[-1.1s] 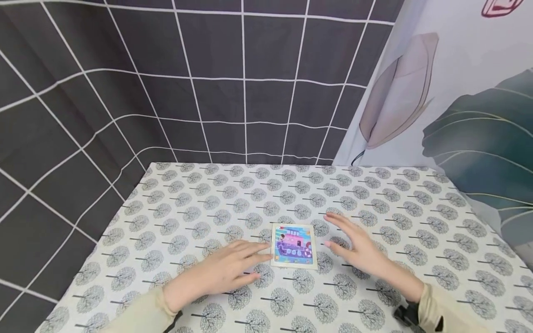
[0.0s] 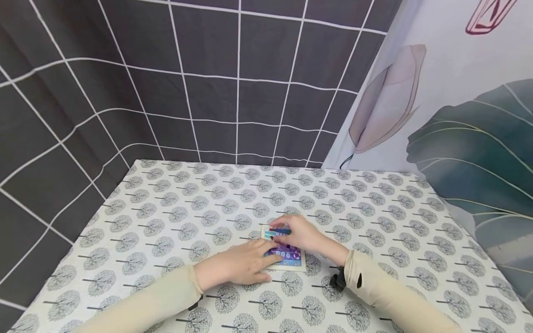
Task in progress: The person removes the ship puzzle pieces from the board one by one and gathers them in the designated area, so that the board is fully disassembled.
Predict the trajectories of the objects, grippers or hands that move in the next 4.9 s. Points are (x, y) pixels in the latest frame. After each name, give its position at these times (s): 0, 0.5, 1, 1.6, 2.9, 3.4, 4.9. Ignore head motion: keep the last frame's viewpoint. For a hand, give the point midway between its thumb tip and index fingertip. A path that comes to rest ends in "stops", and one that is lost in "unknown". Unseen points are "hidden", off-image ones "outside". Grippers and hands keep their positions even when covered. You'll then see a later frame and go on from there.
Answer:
turquoise and white corner puzzle piece: (272, 234) (272, 233) (271, 232) (271, 232) (270, 232) (268, 233) (295, 228)
right hand: (274, 233) (272, 233) (274, 233) (273, 233) (273, 235) (270, 236) (298, 231)

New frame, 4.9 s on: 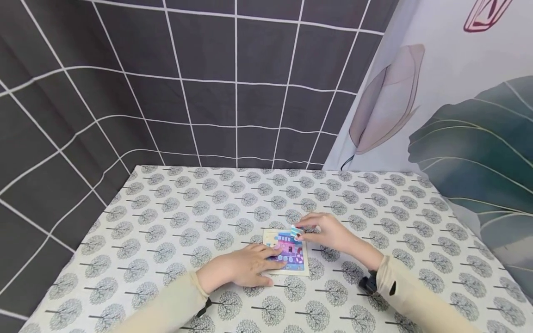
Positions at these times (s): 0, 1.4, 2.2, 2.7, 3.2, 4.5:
turquoise and white corner puzzle piece: (297, 231) (316, 238) (316, 238) (316, 238) (316, 238) hidden
right hand: (300, 235) (319, 242) (320, 241) (321, 240) (313, 234) (282, 237)

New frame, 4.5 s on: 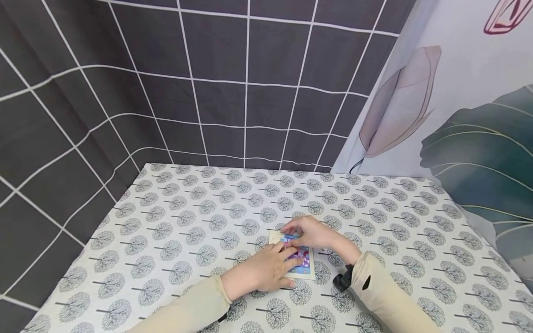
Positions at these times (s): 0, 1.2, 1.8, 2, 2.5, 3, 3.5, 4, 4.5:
blue puzzle piece with ship cabin windows: (291, 239) (290, 239) (290, 237) (290, 238) (292, 237) (291, 237) (292, 237) (306, 237) (321, 241)
left hand: (304, 273) (304, 275) (305, 273) (305, 272) (298, 275) (284, 273) unknown
right hand: (288, 239) (289, 245) (289, 244) (290, 242) (290, 241) (291, 243) (293, 239) (306, 240) (323, 244)

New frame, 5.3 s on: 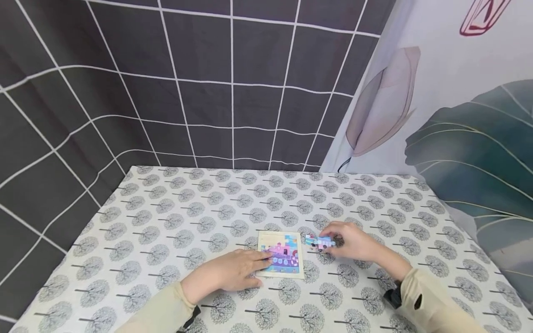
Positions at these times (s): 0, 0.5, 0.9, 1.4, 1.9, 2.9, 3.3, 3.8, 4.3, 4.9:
right hand: (327, 246) (331, 248) (332, 245) (333, 244) (337, 235) (294, 233) (290, 245) (291, 248) (291, 246) (292, 241)

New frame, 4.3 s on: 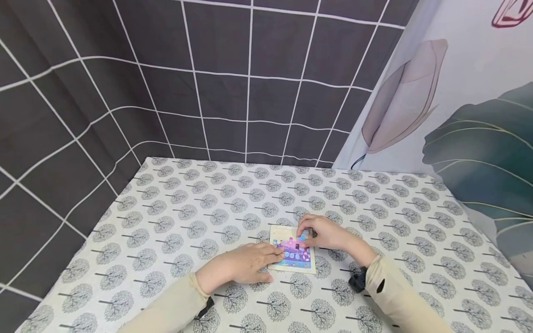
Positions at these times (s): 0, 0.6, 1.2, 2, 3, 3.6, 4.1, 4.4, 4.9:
sky-blue corner puzzle piece: (303, 236) (303, 235) (310, 230) (338, 238) (360, 243) (368, 244) stops
right hand: (303, 242) (304, 237) (312, 233) (342, 241) (366, 246) (370, 245) stops

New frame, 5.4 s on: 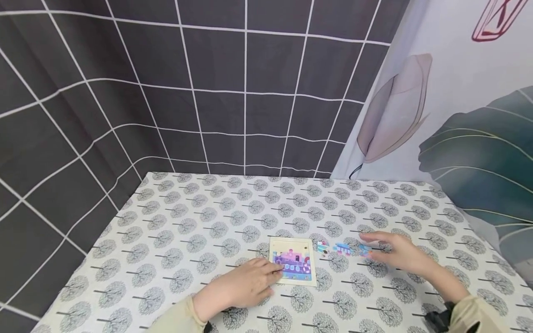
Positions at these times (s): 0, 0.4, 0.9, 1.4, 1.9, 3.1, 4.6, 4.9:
right hand: (368, 247) (342, 242) (306, 242) (286, 253) (281, 260) stops

